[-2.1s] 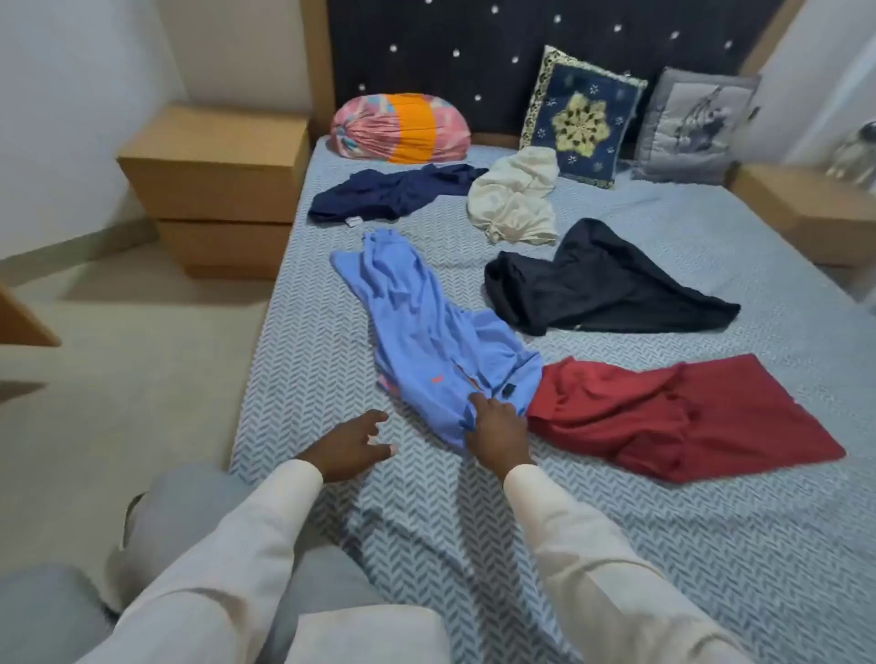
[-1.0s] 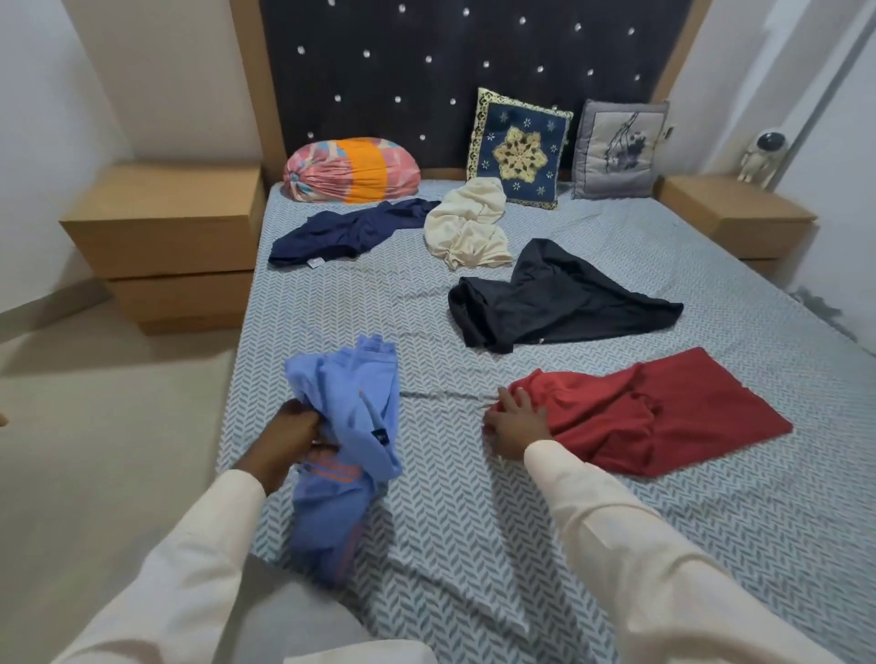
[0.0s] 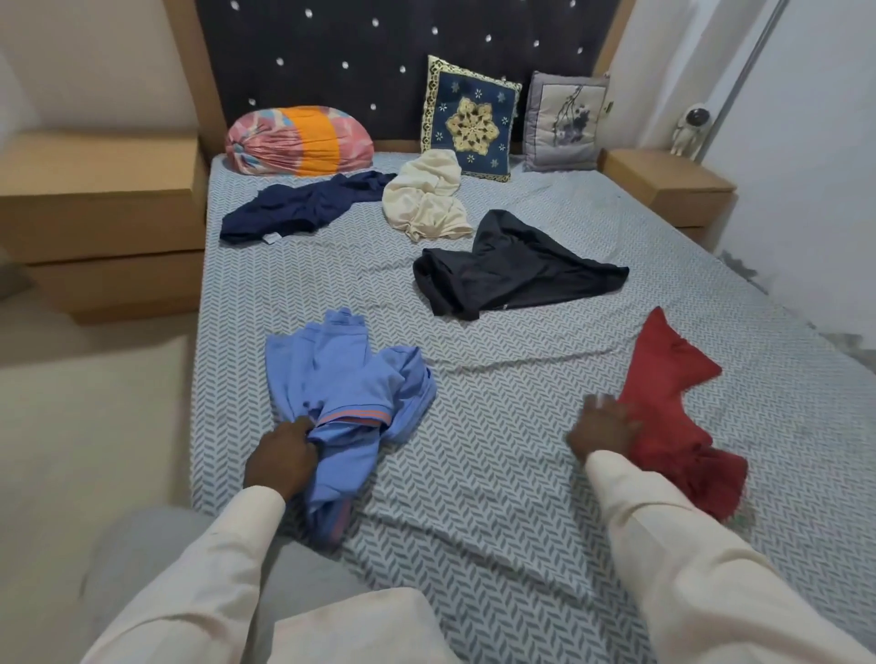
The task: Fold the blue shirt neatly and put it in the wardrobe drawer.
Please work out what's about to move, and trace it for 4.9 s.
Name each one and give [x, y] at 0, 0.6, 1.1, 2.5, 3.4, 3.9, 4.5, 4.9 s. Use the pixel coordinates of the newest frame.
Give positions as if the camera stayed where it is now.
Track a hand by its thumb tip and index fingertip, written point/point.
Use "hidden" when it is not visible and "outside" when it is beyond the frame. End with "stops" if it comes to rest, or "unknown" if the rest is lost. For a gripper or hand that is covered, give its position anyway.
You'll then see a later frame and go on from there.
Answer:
light blue polo shirt: [348, 404] [332, 391] [386, 402] [332, 391] [362, 399] stops
left hand: [311, 446]/[307, 437] [281, 320]/[298, 329] [349, 477]/[325, 458] [253, 462]/[261, 442] [240, 447]/[233, 435] [221, 442]/[214, 415] [233, 426]/[227, 424] [233, 434]/[229, 413]
right hand: [572, 431]/[595, 400] [423, 338]/[410, 340] [448, 415]/[473, 395] [402, 374]/[398, 373] [283, 439]/[274, 411] [263, 432]/[250, 429] [254, 431]/[259, 427] [241, 435]/[249, 430]

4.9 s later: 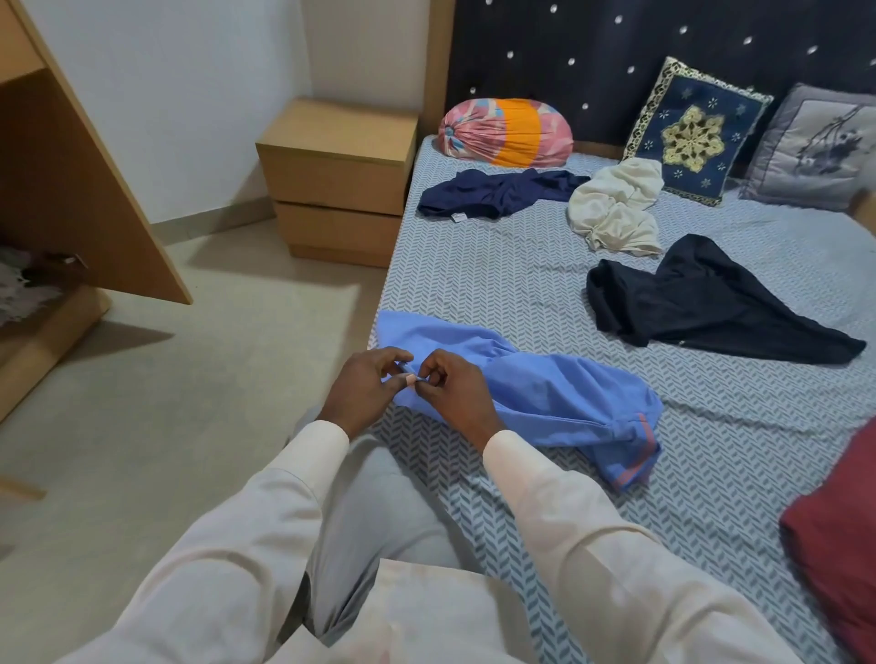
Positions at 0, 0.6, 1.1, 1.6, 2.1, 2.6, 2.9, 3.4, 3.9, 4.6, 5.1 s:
light blue polo shirt: [523, 386] [521, 389] [524, 380] [513, 386] [535, 243] [593, 147] [539, 310] [517, 397] [520, 409] [520, 397] [523, 415]
left hand: [412, 378]/[413, 360] [412, 373]/[411, 368] [400, 360]/[401, 362] [378, 384]/[374, 382] [452, 114]/[471, 117] [413, 189]/[427, 178] [393, 355]/[413, 350] [372, 468]/[384, 443] [446, 460]/[459, 424] [460, 481]/[471, 416] [450, 531]/[459, 429]
right hand: [415, 382]/[425, 380] [418, 385]/[421, 380] [480, 405]/[482, 404] [598, 474]/[622, 453] [666, 187]/[663, 182] [725, 217]/[723, 184] [652, 376]/[635, 360] [633, 493]/[621, 466] [654, 512]/[668, 520] [707, 511]/[706, 504] [720, 527]/[714, 531]

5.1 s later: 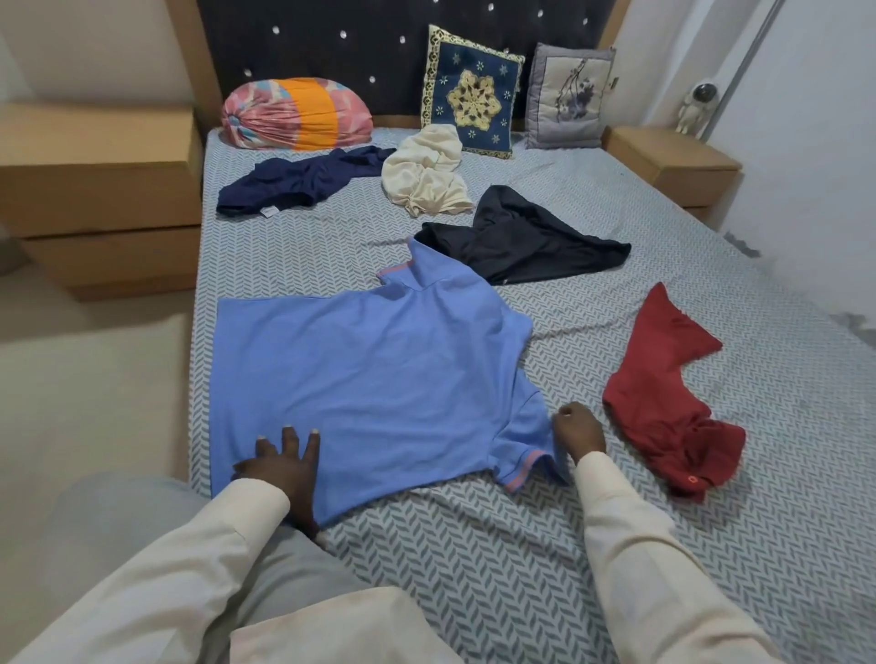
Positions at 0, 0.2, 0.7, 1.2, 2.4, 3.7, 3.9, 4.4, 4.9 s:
light blue polo shirt: [376, 390] [378, 389] [391, 382] [399, 389] [391, 374] [395, 367] [398, 368] [392, 379] [400, 387]
left hand: [330, 531]/[316, 427] [358, 466]/[334, 410] [380, 400]/[359, 357] [371, 367]/[348, 336] [344, 343]/[299, 299] [420, 380]/[410, 341] [427, 394]/[411, 365] [389, 449]/[375, 415] [327, 524]/[304, 502]
right hand: [560, 422]/[558, 427] [528, 393]/[531, 407] [534, 375]/[541, 381] [531, 328]/[534, 328] [459, 265]/[471, 275] [548, 330]/[549, 326] [536, 364]/[537, 353] [537, 397]/[543, 399] [549, 429]/[553, 436]

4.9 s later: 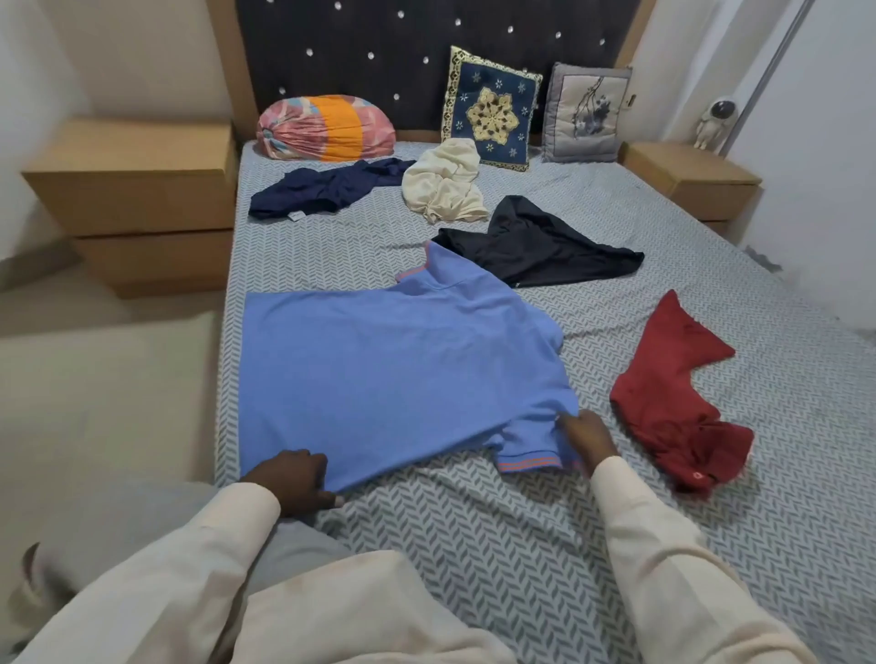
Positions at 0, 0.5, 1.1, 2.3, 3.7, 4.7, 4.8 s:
light blue polo shirt: [411, 376] [401, 376] [399, 370] [397, 340] [404, 340] [392, 337] [388, 340]
left hand: [337, 499]/[317, 478] [275, 490]/[285, 459] [280, 485]/[286, 471] [252, 377]/[250, 376] [318, 379]/[304, 375] [328, 388]/[314, 372] [356, 397]/[337, 380]
right hand: [554, 423]/[559, 431] [486, 460]/[487, 449] [505, 428]/[503, 426] [472, 351]/[457, 351] [540, 357]/[550, 359] [424, 363]/[424, 346] [437, 373]/[439, 358]

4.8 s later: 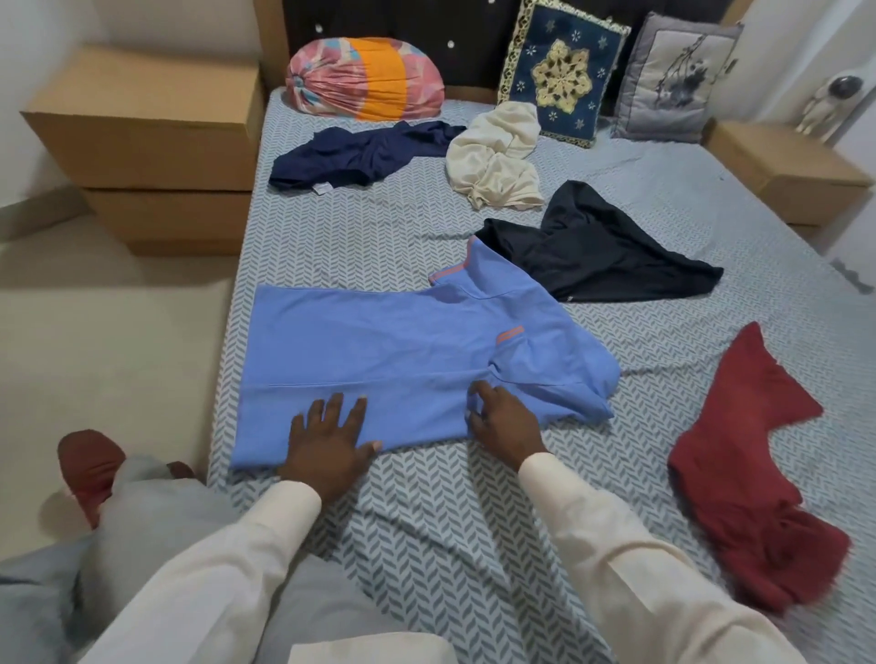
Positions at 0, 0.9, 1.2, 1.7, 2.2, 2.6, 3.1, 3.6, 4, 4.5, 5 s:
light blue polo shirt: [418, 367] [431, 366] [415, 372] [415, 369] [410, 372] [409, 368] [424, 374] [425, 380] stops
left hand: [373, 438]/[353, 407] [308, 367]/[296, 342] [278, 308]/[298, 274] [270, 314]/[285, 281] [272, 299]/[274, 288] [262, 280]/[271, 279] [239, 365]/[253, 356] [321, 365]/[312, 338] [375, 381]/[341, 347] [373, 388]/[344, 350] [378, 387]/[343, 340]
right hand: [471, 413]/[475, 392] [471, 320]/[465, 300] [461, 301]/[449, 285] [473, 301]/[471, 299] [472, 298]/[466, 296] [465, 287]/[460, 286] [480, 347]/[478, 341] [442, 360]/[456, 345] [454, 330]/[468, 300] [561, 363]/[574, 367] [529, 311]/[548, 303]

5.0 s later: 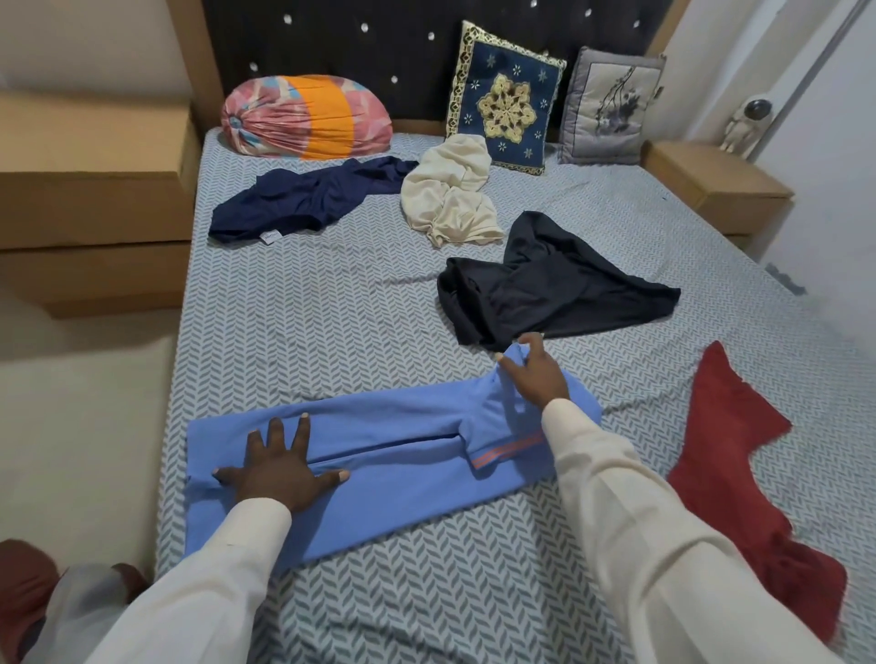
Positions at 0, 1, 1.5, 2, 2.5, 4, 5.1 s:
light blue polo shirt: [397, 455] [393, 454] [394, 457] [395, 462] [387, 454] [401, 453] [424, 450]
left hand: [348, 468]/[303, 415] [350, 469]/[300, 409] [348, 467]/[299, 410] [260, 414]/[253, 413] [259, 413]/[257, 392] [306, 469]/[281, 426] [229, 560]/[235, 521]
right hand: [503, 360]/[521, 348] [539, 383]/[546, 382] [537, 367]/[549, 356] [535, 355]/[535, 346] [513, 341]/[537, 344] [514, 411]/[526, 388] [219, 445]/[227, 444]

